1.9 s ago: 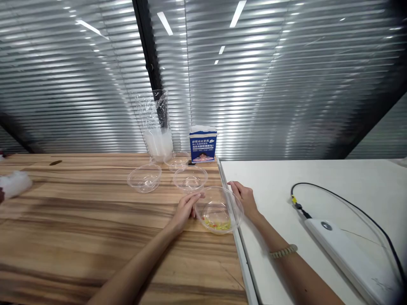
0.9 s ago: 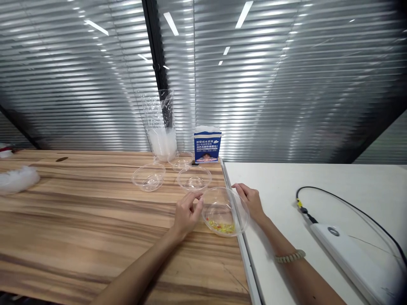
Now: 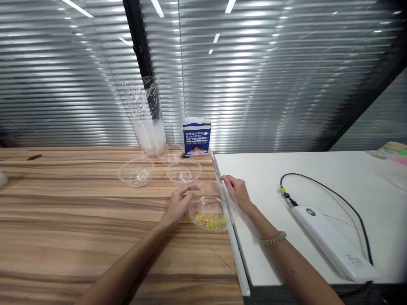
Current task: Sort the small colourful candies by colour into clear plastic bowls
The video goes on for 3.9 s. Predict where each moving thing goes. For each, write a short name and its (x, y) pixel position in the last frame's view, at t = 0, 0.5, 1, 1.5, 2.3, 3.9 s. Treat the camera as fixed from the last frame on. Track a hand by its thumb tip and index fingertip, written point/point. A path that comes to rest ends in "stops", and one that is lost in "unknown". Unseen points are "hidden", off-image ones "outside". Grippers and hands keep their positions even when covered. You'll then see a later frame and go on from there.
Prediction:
clear plastic bowl of mostly yellow candies: (212, 207) (205, 198) (207, 198) (211, 190) (205, 188) (221, 172)
left hand: (194, 193)/(199, 188) (186, 193)/(191, 182) (188, 193)/(190, 182) (190, 193)/(194, 179) (187, 193)/(184, 173) (160, 160)/(167, 157)
right hand: (224, 177)/(220, 183) (223, 178)/(223, 188) (225, 183)/(218, 181) (229, 181)/(222, 177) (229, 183)/(222, 176) (234, 174)/(239, 166)

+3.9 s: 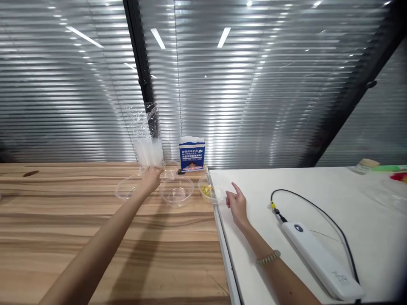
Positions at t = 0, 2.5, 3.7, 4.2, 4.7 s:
clear plastic bowl of mostly yellow candies: (216, 188) (225, 185) (213, 185) (212, 186) (202, 190)
clear plastic bowl with red candies: (167, 170) (188, 232) (201, 245) (199, 246) (197, 253)
right hand: (227, 190)/(232, 182) (238, 188)/(236, 179) (228, 194)/(225, 188) (227, 195)/(225, 188) (218, 201)/(215, 194)

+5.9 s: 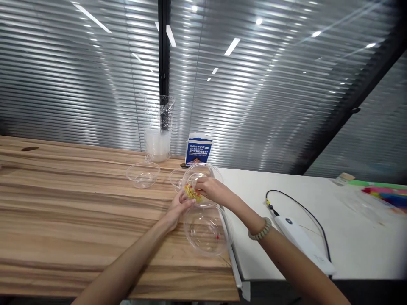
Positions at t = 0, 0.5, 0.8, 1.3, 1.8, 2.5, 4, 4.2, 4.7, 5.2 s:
small red candy: hidden hidden (199, 185) (203, 211) (201, 219) stops
small red candy: hidden hidden hidden hidden hidden hidden hidden hidden (193, 180) (194, 195)
right hand: (198, 190)/(197, 194) (198, 190)/(198, 193) (200, 186)/(196, 188) (206, 204)/(202, 209) (193, 185)/(191, 189) (193, 187)/(190, 190) (190, 187)/(188, 190) (191, 187)/(189, 191) (197, 183)/(194, 186) (202, 204)/(196, 203)

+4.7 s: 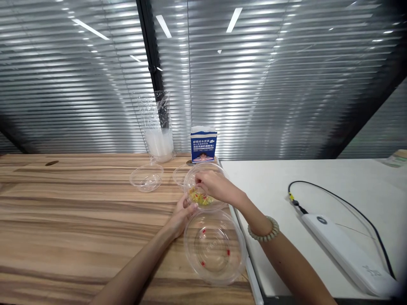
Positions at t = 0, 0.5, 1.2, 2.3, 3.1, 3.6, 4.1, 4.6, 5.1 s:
small red candy: (198, 180) (199, 202) (202, 237) stops
right hand: (201, 184)/(198, 188) (206, 211)/(199, 209) (202, 196)/(199, 201) (204, 196)/(194, 196) (198, 193)/(192, 194) (199, 195)/(197, 196) (201, 192)/(200, 195) (202, 189)/(204, 193) (201, 188)/(202, 191)

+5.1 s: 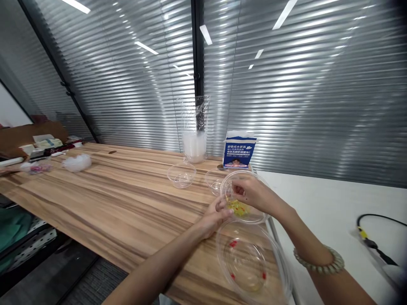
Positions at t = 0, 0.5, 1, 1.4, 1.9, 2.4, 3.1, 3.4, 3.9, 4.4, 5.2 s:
small red candy: hidden hidden hidden hidden hidden (248, 221) (243, 227) (241, 229) (242, 254) stops
right hand: (236, 193)/(236, 195) (238, 189)/(235, 195) (240, 186)/(234, 192) (241, 187)/(235, 193) (242, 188)/(235, 195) (254, 220)/(248, 227) (249, 225)/(243, 233) (246, 228)/(242, 234) (247, 195)/(244, 202) (245, 200)/(242, 207) (243, 204)/(239, 206)

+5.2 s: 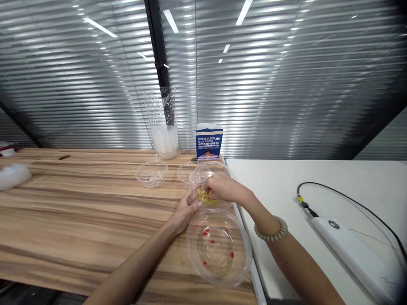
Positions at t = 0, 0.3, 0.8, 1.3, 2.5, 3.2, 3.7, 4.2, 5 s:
left hand: (201, 203)/(202, 185) (202, 204)/(202, 185) (201, 203)/(201, 185) (201, 201)/(199, 185) (202, 201)/(200, 185) (204, 205)/(193, 189) stops
right hand: (213, 194)/(210, 197) (221, 184)/(215, 189) (213, 193)/(210, 197) (212, 192)/(210, 194) (213, 200)/(206, 203) (221, 186)/(216, 190) (220, 188)/(216, 191) (212, 191)/(208, 195) (208, 192)/(206, 192)

